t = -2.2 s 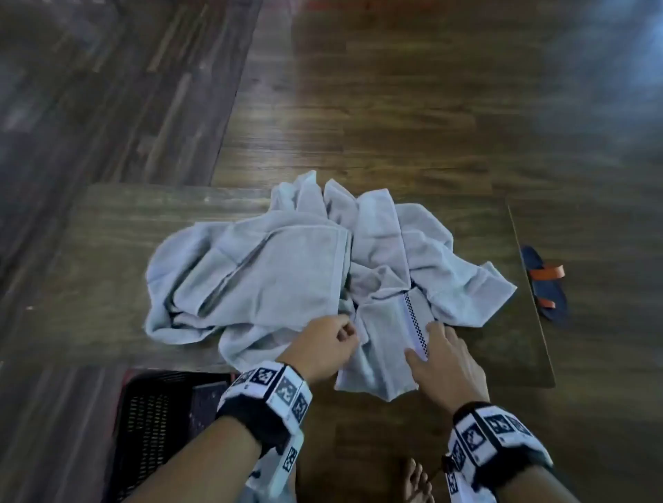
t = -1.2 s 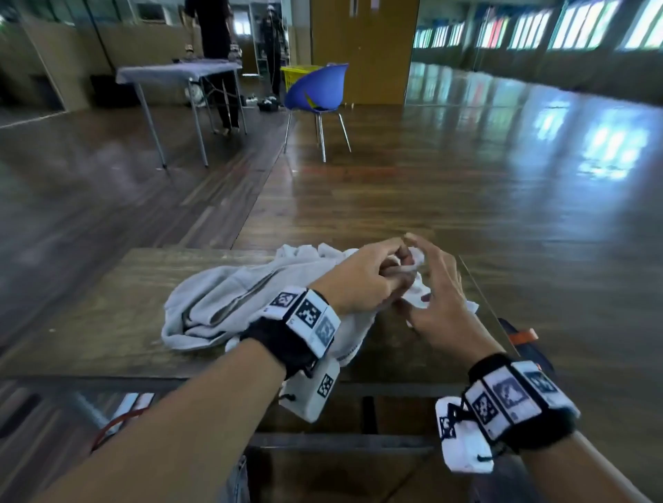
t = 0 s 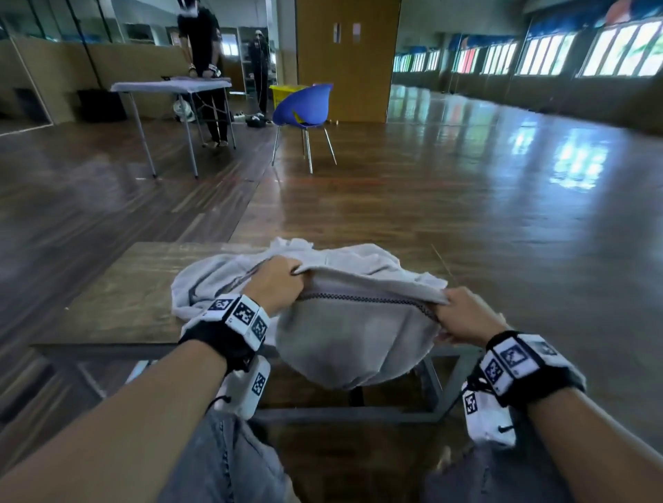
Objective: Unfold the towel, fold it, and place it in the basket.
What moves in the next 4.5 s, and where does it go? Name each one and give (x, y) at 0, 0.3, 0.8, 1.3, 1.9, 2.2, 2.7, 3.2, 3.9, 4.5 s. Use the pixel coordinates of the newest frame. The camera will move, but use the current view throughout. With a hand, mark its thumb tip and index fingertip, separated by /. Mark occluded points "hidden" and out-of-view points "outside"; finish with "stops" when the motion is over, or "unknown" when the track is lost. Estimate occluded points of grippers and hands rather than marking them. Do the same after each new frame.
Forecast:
grey towel with checkered stripe: (357, 322) (356, 335) (356, 323) (364, 167) (367, 193) (369, 226) (390, 234) (386, 300) (369, 305) (375, 301)
left hand: (297, 276)/(296, 288) (304, 314)/(305, 323) (347, 314)/(347, 326) (334, 153)/(333, 164) (322, 173)/(325, 177) (317, 220)/(316, 224) (328, 219)/(309, 236) (332, 284)/(322, 292) (323, 249)/(315, 255) (342, 262)/(333, 267)
right hand: (438, 312)/(429, 324) (403, 336)/(395, 344) (366, 310)/(361, 326) (397, 165)/(393, 172) (411, 178)/(411, 170) (409, 232)/(411, 224) (464, 217)/(457, 226) (452, 279)/(450, 289) (397, 260)/(400, 266) (394, 289)/(395, 288)

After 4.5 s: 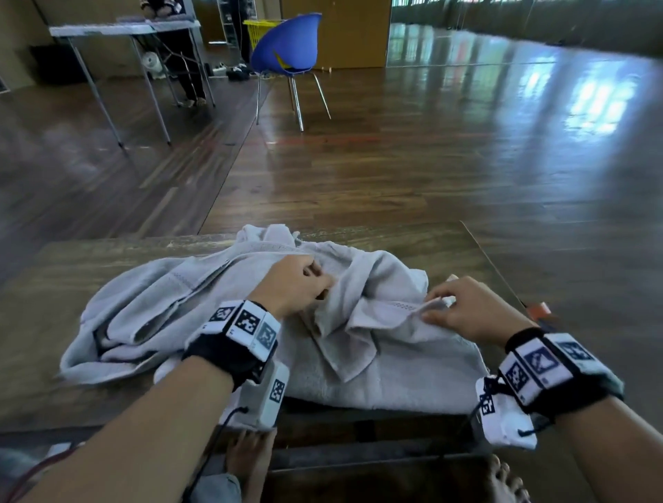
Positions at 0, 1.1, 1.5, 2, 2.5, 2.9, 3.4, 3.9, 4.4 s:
grey towel with checkered stripe: (392, 337) (411, 346) (413, 350) (416, 341) stops
left hand: (335, 277)/(321, 286) (398, 305)/(388, 308) (397, 280)/(392, 285) (415, 265)/(414, 269) (414, 259)/(417, 256) (414, 257)/(415, 255) (417, 255)/(417, 249) (412, 253)/(417, 247) (413, 261)/(419, 249)
right hand: (420, 314)/(422, 312) (426, 284)/(430, 280) (413, 282)/(416, 278) (420, 265)/(428, 258) (421, 258)/(426, 256) (422, 255)/(426, 254) (420, 253)/(426, 253) (423, 247)/(429, 248) (423, 251)/(427, 243)

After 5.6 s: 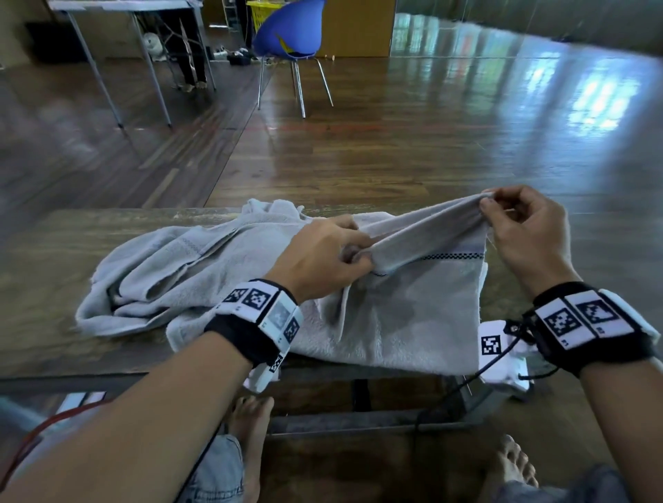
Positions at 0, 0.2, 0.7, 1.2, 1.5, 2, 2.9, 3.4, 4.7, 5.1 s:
grey towel with checkered stripe: (409, 296) (408, 294) (410, 296) (422, 310) (425, 304) (403, 296) (393, 295) (394, 298) (414, 180) (448, 268)
left hand: (370, 255)/(374, 251) (352, 258)/(336, 267) (378, 264)/(362, 266) (439, 253)/(426, 248) (430, 249)/(425, 246) (364, 241)/(356, 248) (330, 235)/(332, 238) (343, 231)/(329, 235) (298, 124)/(295, 127) (309, 204)/(310, 219)
right hand: (481, 197)/(484, 195) (497, 189)/(496, 187) (467, 206)/(462, 209) (440, 229)/(438, 229) (464, 214)/(462, 209) (486, 219)/(488, 222) (490, 215)/(490, 214) (496, 219)/(497, 223) (558, 133)/(558, 119) (623, 203)/(611, 207)

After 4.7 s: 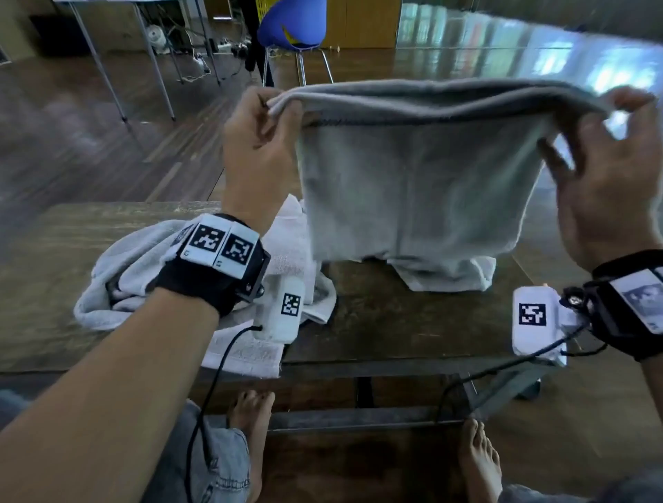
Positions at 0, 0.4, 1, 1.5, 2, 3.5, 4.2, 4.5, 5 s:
grey towel with checkered stripe: (420, 171) (455, 263) (403, 355) (394, 360) (393, 354) (426, 287) stops
left hand: (298, 112)/(295, 115) (309, 196)/(311, 212) (331, 308)/(316, 313) (349, 314)/(340, 313) (337, 301)/(330, 298) (338, 276)/(325, 285) (338, 233)/(328, 237) (327, 280)/(326, 278) (340, 282)/(327, 284)
right hand: (575, 120)/(576, 105) (646, 194)/(632, 200) (497, 332)/(501, 336) (470, 333)/(476, 337) (498, 335)/(498, 343) (534, 323)/(541, 338) (536, 270)/(546, 289) (516, 335)/(545, 357) (500, 324)/(517, 308)

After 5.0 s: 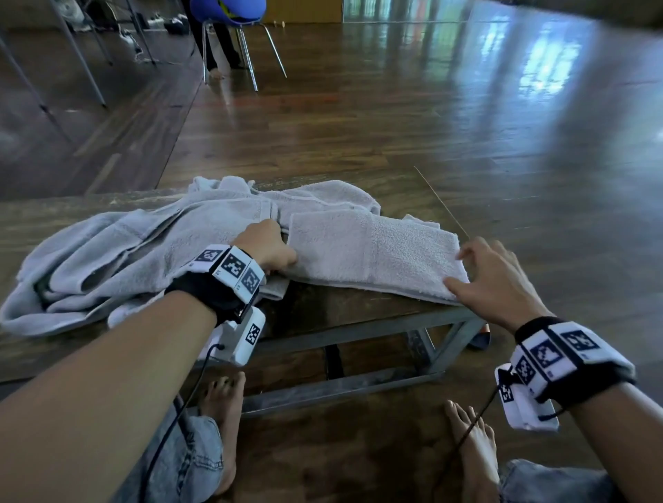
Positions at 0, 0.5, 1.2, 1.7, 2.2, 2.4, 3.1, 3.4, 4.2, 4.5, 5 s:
grey towel with checkered stripe: (375, 255) (366, 262) (378, 263) (372, 263) (371, 264) (371, 263) (370, 262) (374, 259) (447, 276) (442, 269) (416, 265)
left hand: (292, 258)/(279, 261) (291, 280)/(279, 267) (367, 270)/(364, 233) (366, 279)/(344, 231) (349, 288)/(318, 231) (348, 287)/(315, 230) (311, 259)/(292, 257) (319, 230)/(306, 230) (442, 305)/(445, 270) (447, 268)/(437, 244) (405, 248)/(388, 220)
right hand: (442, 280)/(456, 263) (416, 292)/(419, 294) (367, 273)/(369, 236) (369, 280)/(395, 234) (383, 285)/(425, 238) (379, 283)/(426, 235) (348, 283)/(362, 236) (361, 255)/(373, 224) (456, 262)/(471, 243) (449, 255)/(457, 228) (426, 265)/(443, 235)

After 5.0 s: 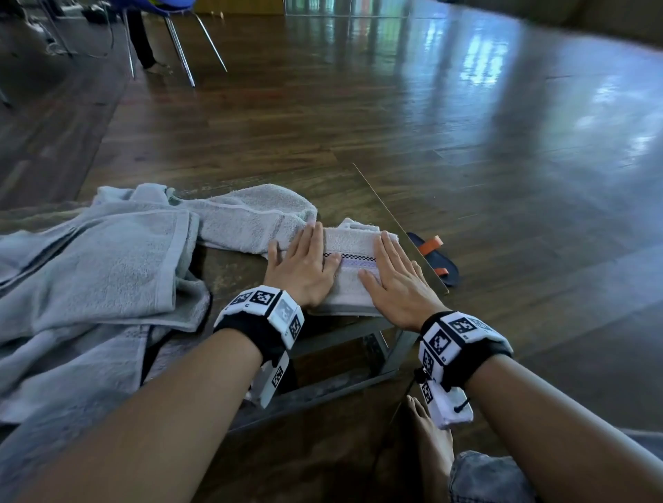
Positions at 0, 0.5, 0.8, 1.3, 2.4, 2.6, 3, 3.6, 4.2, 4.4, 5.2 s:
grey towel with checkered stripe: (352, 270) (354, 264) (344, 250) (29, 207) outside outside outside hidden hidden hidden hidden
plain grey towel: (257, 218) (257, 218) (257, 218) (257, 218) (257, 218) (257, 218) (257, 218) (257, 218) (257, 218) (257, 218) (299, 231)
left hand: (338, 253)/(320, 224) (339, 244)/(320, 240) (347, 217)/(336, 210) outside outside outside outside outside (128, 211)/(140, 240) (251, 260)/(230, 277) (303, 230)/(320, 227)
right hand: (361, 270)/(378, 236) (359, 270)/(375, 236) (362, 214)/(394, 197) (121, 193)/(144, 95) outside outside outside unknown

